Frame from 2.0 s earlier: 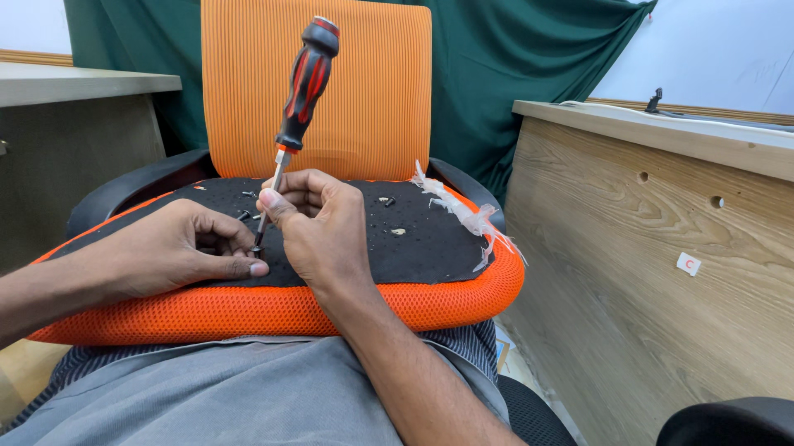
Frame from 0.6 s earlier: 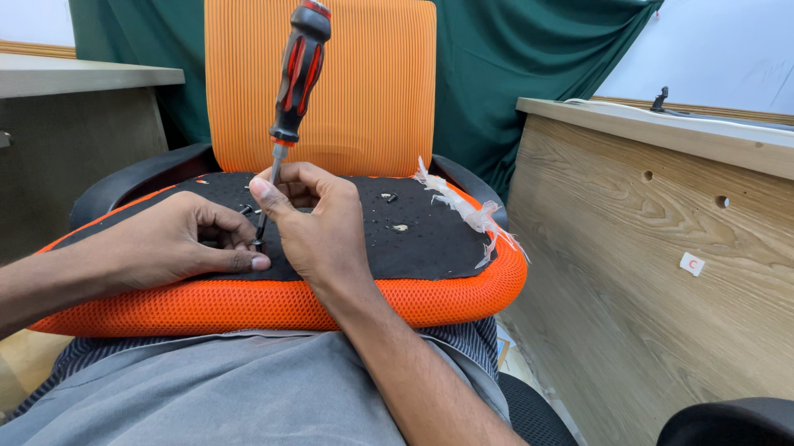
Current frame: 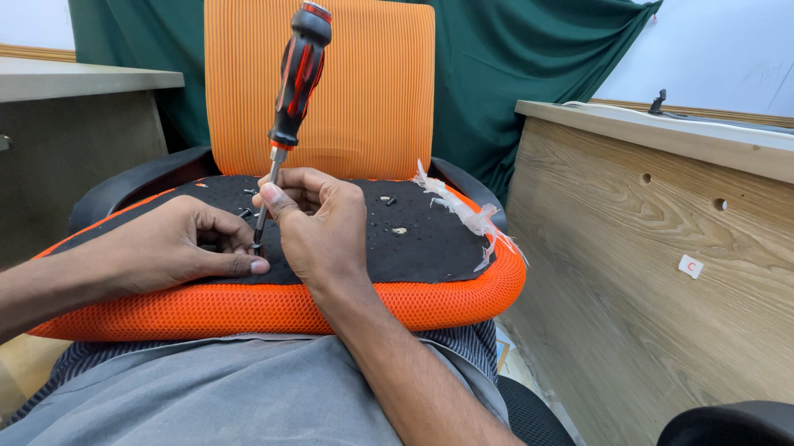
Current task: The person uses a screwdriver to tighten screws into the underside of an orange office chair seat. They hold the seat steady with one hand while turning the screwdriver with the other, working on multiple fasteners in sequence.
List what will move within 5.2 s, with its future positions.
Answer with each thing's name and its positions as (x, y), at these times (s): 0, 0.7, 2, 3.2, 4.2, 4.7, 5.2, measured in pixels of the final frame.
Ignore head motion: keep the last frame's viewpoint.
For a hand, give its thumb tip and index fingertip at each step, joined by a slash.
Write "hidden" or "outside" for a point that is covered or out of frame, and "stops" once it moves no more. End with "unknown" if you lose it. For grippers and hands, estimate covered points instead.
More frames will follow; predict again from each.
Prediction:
red and black screwdriver: (284, 133) (265, 129) (297, 130) (465, 152) (458, 166) (449, 170) (452, 169)
long black bolt: (257, 249) (256, 248) (253, 244) (252, 232) (227, 225) stops
left hand: (268, 270)/(229, 283) (269, 270)/(229, 282) (269, 260)/(256, 267) (254, 242)/(247, 234) (103, 219)/(144, 206) (96, 224)/(114, 210) (235, 210)/(226, 197)
right hand: (264, 185)/(260, 179) (246, 191)/(264, 186) (273, 178)/(260, 177) (422, 180)/(423, 191) (423, 192)/(430, 207) (414, 197)/(422, 208) (419, 197)/(425, 208)

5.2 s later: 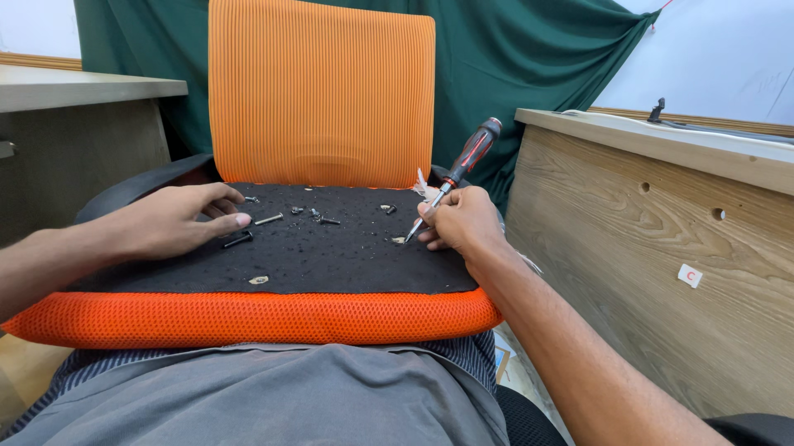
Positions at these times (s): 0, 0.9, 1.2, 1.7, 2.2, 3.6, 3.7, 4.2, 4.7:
red and black screwdriver: (454, 178) (494, 177) (487, 183) (507, 187) (500, 175) (448, 88) (430, 87) (393, 136) (362, 149)
orange chair seat with black underside: (278, 255) (290, 255) (287, 257) (286, 257) (286, 248) (293, 273) stops
short black screw: (252, 199) (252, 199) (252, 199) (252, 199) (252, 199) hidden hidden (240, 210) (234, 199)
left hand: (239, 219)/(229, 205) (138, 225)/(110, 253) (141, 227)/(112, 261) (112, 231)/(93, 263) (131, 217)/(90, 236) (268, 193)/(266, 198) (262, 196)/(268, 198) (239, 212)/(237, 204) (232, 184)/(234, 193)
right hand: (421, 206)/(427, 217) (456, 194)/(461, 203) (461, 205)/(470, 210) (489, 199)/(494, 206) (484, 179)/(483, 193) (431, 106)/(433, 113) (405, 104)/(408, 111) (368, 152)/(371, 168) (338, 163)/(341, 182)

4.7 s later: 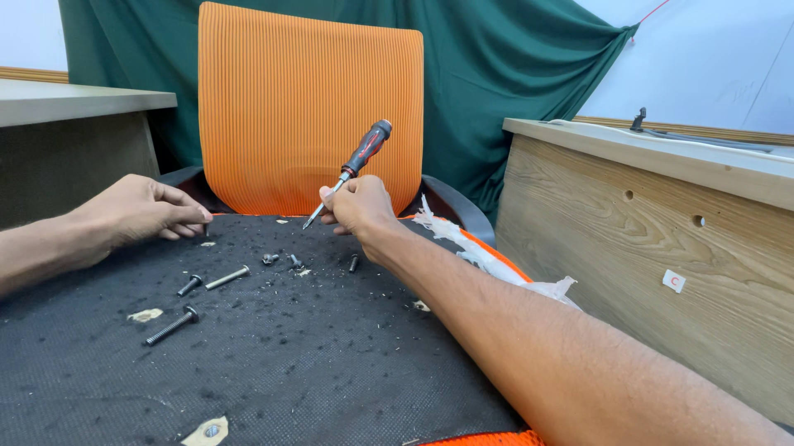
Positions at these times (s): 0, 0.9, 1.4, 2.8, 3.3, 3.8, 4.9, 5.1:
red and black screwdriver: (350, 171) (358, 183) (358, 186) (348, 168) (309, 164) (292, 172) (293, 162) (270, 133)
long silver bolt: (227, 279) (227, 279) (227, 279) (211, 203) (213, 228) (207, 230) stops
short black screw: (206, 229) (252, 254) stops
left hand: (202, 213)/(205, 223) (243, 301)/(191, 289) (239, 259)/(192, 255) (217, 198)/(227, 198) (214, 216)/(211, 227) (211, 224)/(216, 223) (215, 231)/(205, 228) (213, 232)/(207, 227)
right hand: (323, 188)/(327, 208) (331, 197)/(332, 217) (332, 199)/(333, 219) (319, 186)/(322, 202) (278, 176)/(278, 195) (260, 192)/(261, 203) (260, 188)/(270, 201) (244, 164)/(258, 181)

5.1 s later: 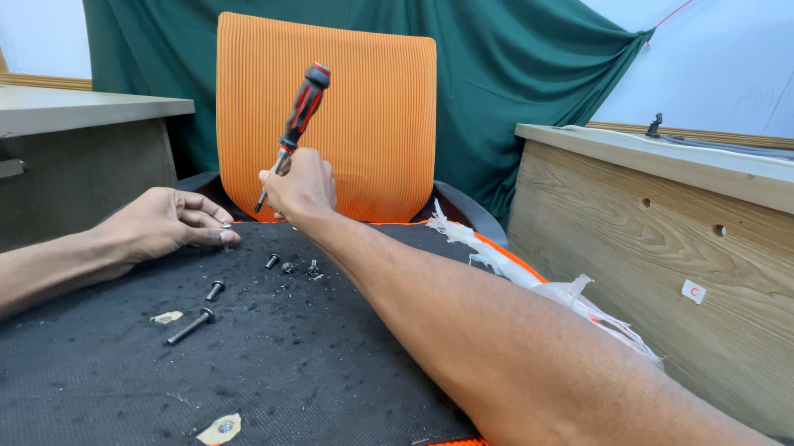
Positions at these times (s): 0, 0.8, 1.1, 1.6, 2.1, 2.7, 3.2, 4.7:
red and black screwdriver: (289, 141) (271, 154) (261, 148) (254, 147) (235, 143) (219, 139) (245, 145) (224, 140)
left hand: (233, 238)/(227, 233) (225, 236)/(227, 231) (226, 236)/(226, 233) (224, 236)/(227, 231) (227, 226)/(228, 223) (218, 207)/(227, 212) (221, 206)/(234, 215) (219, 206)/(226, 221)
right hand: (264, 171)/(277, 188) (238, 179)/(249, 192) (231, 181)/(247, 192) (224, 182)/(243, 197) (210, 183)/(238, 187) (214, 177)/(215, 173) (219, 183)/(240, 189) (210, 179)/(227, 183)

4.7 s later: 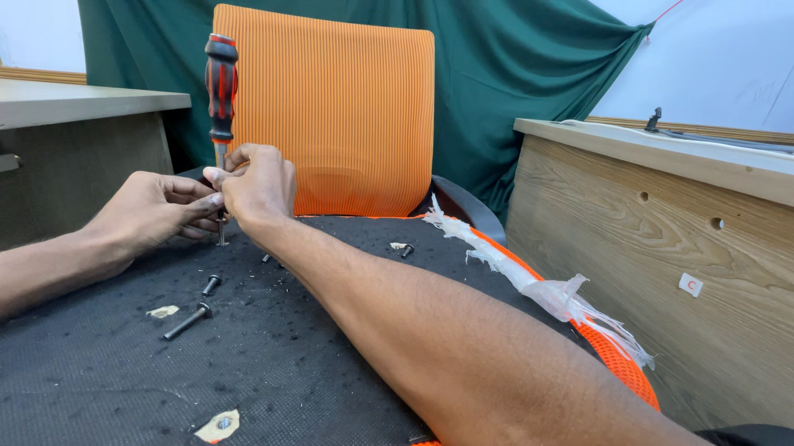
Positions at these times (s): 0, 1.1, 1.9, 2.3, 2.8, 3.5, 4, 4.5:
red and black screwdriver: (221, 131) (231, 132) (234, 134) (230, 134) (217, 128) (234, 129) (243, 135) (243, 134)
left hand: (217, 198)/(223, 213) (218, 198)/(228, 201) (220, 202)/(225, 196) (221, 196)/(227, 196) (218, 195)/(228, 197) (224, 194)/(236, 195) (223, 192)/(235, 196) (217, 181)/(234, 197)
right hand: (207, 172)/(224, 175) (217, 169)/(229, 174) (214, 169)/(228, 169) (225, 137)/(214, 160) (214, 108)/(215, 119) (217, 112)/(238, 117) (230, 118)/(247, 122) (229, 112)/(247, 120)

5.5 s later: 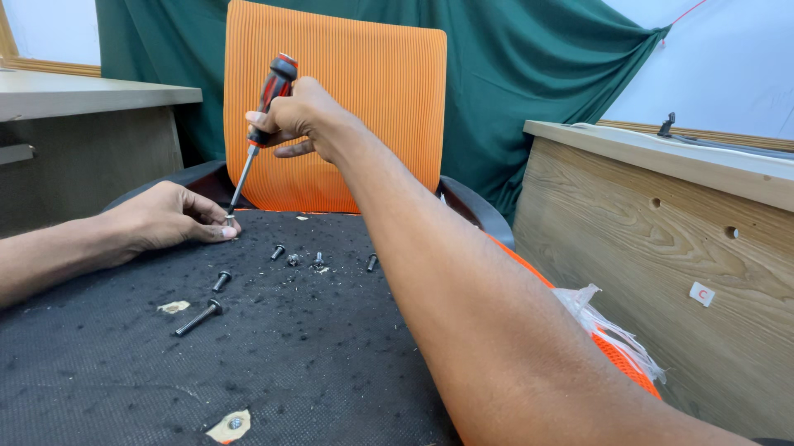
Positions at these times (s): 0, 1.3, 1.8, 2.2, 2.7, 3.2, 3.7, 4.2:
right hand: (247, 116)/(263, 118) (251, 112)/(266, 113) (256, 112)/(269, 113) (254, 108)/(262, 106) (249, 101)/(267, 102) (251, 102)/(273, 107) (256, 99)/(282, 114) (257, 100)/(290, 95)

